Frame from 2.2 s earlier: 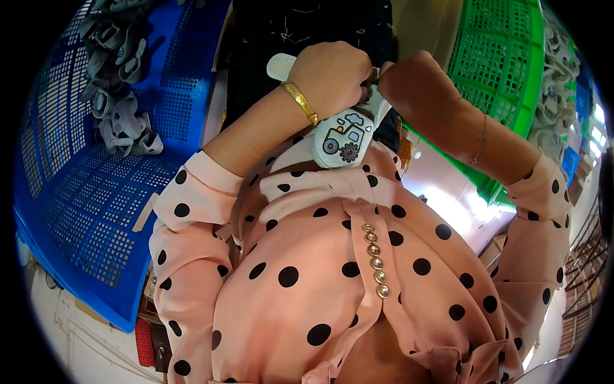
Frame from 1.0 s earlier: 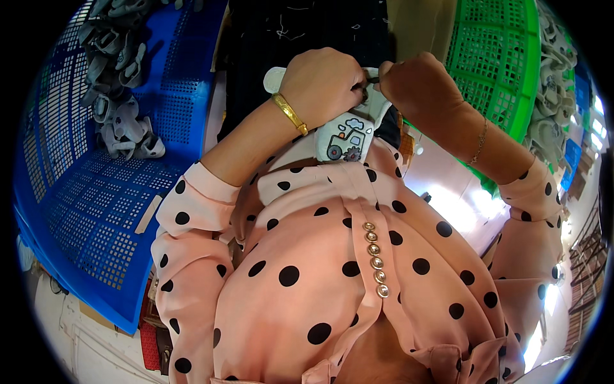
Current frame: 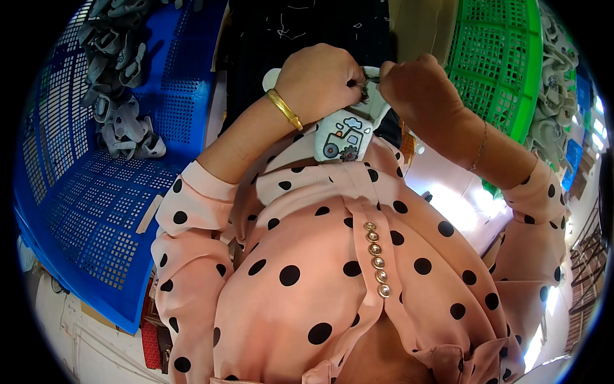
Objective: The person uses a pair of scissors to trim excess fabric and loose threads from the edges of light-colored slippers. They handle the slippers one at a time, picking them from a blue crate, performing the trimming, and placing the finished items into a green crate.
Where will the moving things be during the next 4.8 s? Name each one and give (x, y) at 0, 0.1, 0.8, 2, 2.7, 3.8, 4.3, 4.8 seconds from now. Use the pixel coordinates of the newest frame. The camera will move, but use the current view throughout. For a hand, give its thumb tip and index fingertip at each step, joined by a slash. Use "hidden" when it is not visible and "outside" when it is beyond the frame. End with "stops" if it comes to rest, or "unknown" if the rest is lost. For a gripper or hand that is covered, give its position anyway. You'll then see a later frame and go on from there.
light grey child's slipper with cartoon print: (347, 123) (347, 123) (362, 91) (337, 109) (346, 112) (343, 113) (338, 107) (307, 148)
small metal thread scissors: (373, 81) (373, 81) (399, 93) (368, 57) (373, 69) (375, 88) (371, 68) (340, 114)
left hand: (353, 90)/(353, 87) (353, 90)/(352, 86) (342, 80)/(341, 72) (312, 84)/(319, 71) (322, 96)/(325, 86) (314, 82)/(321, 54) (322, 71)/(323, 67) (289, 119)/(295, 117)
right hand: (412, 97)/(408, 93) (412, 98)/(407, 94) (381, 97)/(396, 91) (363, 77)/(361, 86) (359, 87)/(356, 92) (354, 100)/(360, 101) (349, 75)/(357, 77) (329, 130)/(360, 114)

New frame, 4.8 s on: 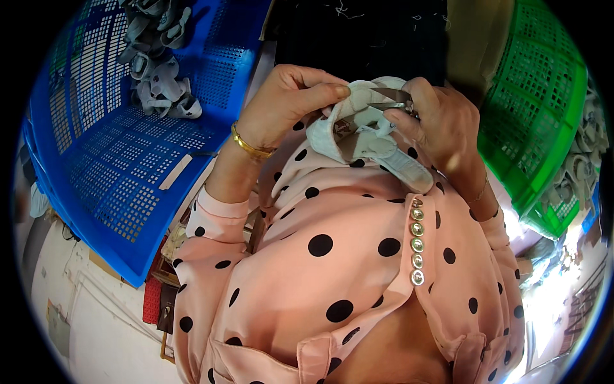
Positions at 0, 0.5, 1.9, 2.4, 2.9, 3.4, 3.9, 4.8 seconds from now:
small metal thread scissors: (395, 99) (382, 93) (412, 101) (399, 97) (398, 98) (395, 93) (403, 90) (385, 93)
left hand: (343, 93)/(349, 93) (344, 96)/(351, 93) (366, 86)/(369, 88) (358, 84)/(366, 90) (359, 87)/(368, 92) (359, 90)/(368, 94) (351, 91)/(362, 94) (351, 94)/(366, 94)
right hand: (382, 112)/(415, 102) (375, 104)/(407, 102) (391, 107)/(415, 99) (386, 104)/(416, 101) (386, 104)/(416, 103) (379, 105)/(407, 98) (386, 101)/(412, 95) (382, 98)/(406, 95)

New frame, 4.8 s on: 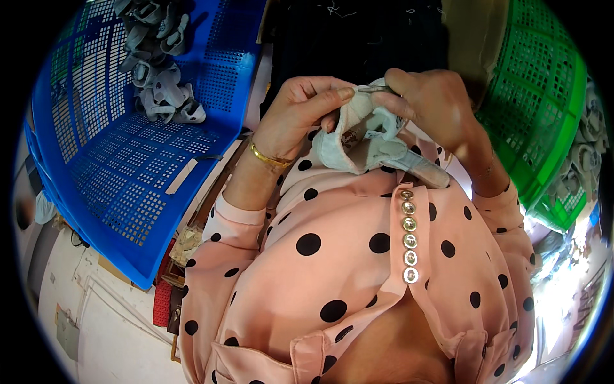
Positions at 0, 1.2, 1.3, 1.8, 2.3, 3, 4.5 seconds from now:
light grey child's slipper with cartoon print: (361, 132) (397, 36) (403, 38) (402, 9) (418, 13) outside outside
small metal thread scissors: (382, 89) (477, 39) (476, 48) (475, 73) (460, 84) (486, 97) (507, 63)
left hand: (346, 92)/(362, 92) (344, 33)/(367, 23) (344, 32)/(368, 26) outside (392, 7)/outside (409, 26)/outside outside
right hand: (378, 95)/(403, 90) (440, 41)/(447, 19) (443, 45)/(453, 19) (447, 55)/(464, 30) (448, 68)/(463, 31) (456, 56)/(483, 33) (487, 35)/(470, 32)

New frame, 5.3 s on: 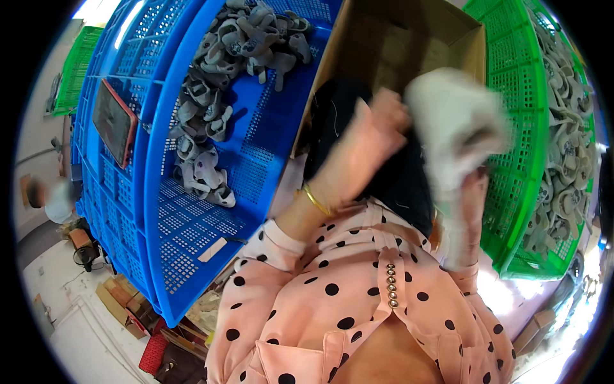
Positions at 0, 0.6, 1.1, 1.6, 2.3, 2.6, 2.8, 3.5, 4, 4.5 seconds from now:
small metal thread scissors: (519, 161) (554, 157) (443, 119) (389, 138) (419, 176) (423, 180) (422, 180) (410, 196) (409, 195) (403, 184)
light grey child's slipper with cartoon print: hidden hidden (277, 110) (350, 176) (388, 202) (390, 199) (389, 196) (390, 202) stops
left hand: (355, 102)/(392, 97) (274, 55)/(269, 41) (283, 95)/(275, 94) (341, 169)/(345, 159) (370, 335)/(381, 333) (381, 218)/(374, 202) (376, 206)/(373, 199) (387, 221)/(386, 173) (387, 223)/(387, 176) (385, 223)/(388, 178)
right hand: (463, 159)/(457, 144) (551, 149)/(541, 134) (436, 108)/(431, 104) (379, 152)/(371, 155) (406, 183)/(402, 194) (409, 184)/(401, 191) (407, 183)/(399, 190) (402, 205)/(422, 196) (403, 205)/(426, 200) (405, 192)/(403, 197)

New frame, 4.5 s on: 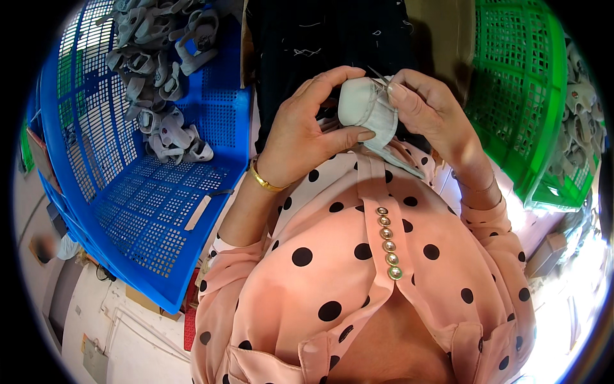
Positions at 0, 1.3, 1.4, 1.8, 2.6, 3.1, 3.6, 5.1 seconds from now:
small metal thread scissors: (383, 81) (378, 85) (378, 78) (402, 95) (411, 74) (398, 87) (402, 86) (406, 91)
light grey child's slipper with cartoon print: (369, 113) (376, 114) (376, 112) (379, 119) (380, 103) (370, 109) stops
left hand: (370, 139)/(360, 76) (354, 82)/(354, 78) (352, 79)/(354, 76) (304, 53)/(317, 56) (368, 104)/(371, 79) (324, 58)/(335, 73) (351, 99)/(355, 75) (344, 95)/(345, 91)
right hand: (387, 90)/(388, 101) (379, 101)/(410, 98) (381, 95)/(408, 89) (383, 120)/(373, 75) (391, 93)/(393, 65) (376, 96)/(393, 82) (381, 97)/(394, 79) (387, 100)/(394, 81)

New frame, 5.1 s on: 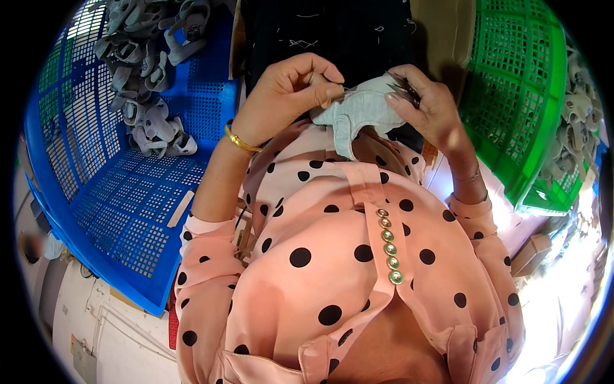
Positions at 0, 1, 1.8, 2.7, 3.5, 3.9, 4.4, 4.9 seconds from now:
small metal thread scissors: (404, 90) (406, 88) (390, 89) (360, 133) (352, 134) (382, 126) (439, 113) (402, 86)
light grey child's slipper with cartoon print: (365, 108) (376, 108) (360, 111) (355, 117) (354, 111) (363, 108) (371, 74) (354, 140)
left hand: (341, 91)/(342, 86) (371, 64)/(355, 89) (318, 77)/(317, 60) (332, 126)/(333, 129) (327, 122)/(325, 122) (328, 147)/(364, 133) (372, 105)/(377, 83) (348, 107)/(348, 118)
right hand: (384, 98)/(393, 80) (389, 96)/(406, 80) (381, 95)/(418, 95) (362, 143)/(393, 133) (377, 146)/(386, 142) (387, 137)/(400, 132) (397, 113)/(407, 90) (371, 93)/(384, 81)

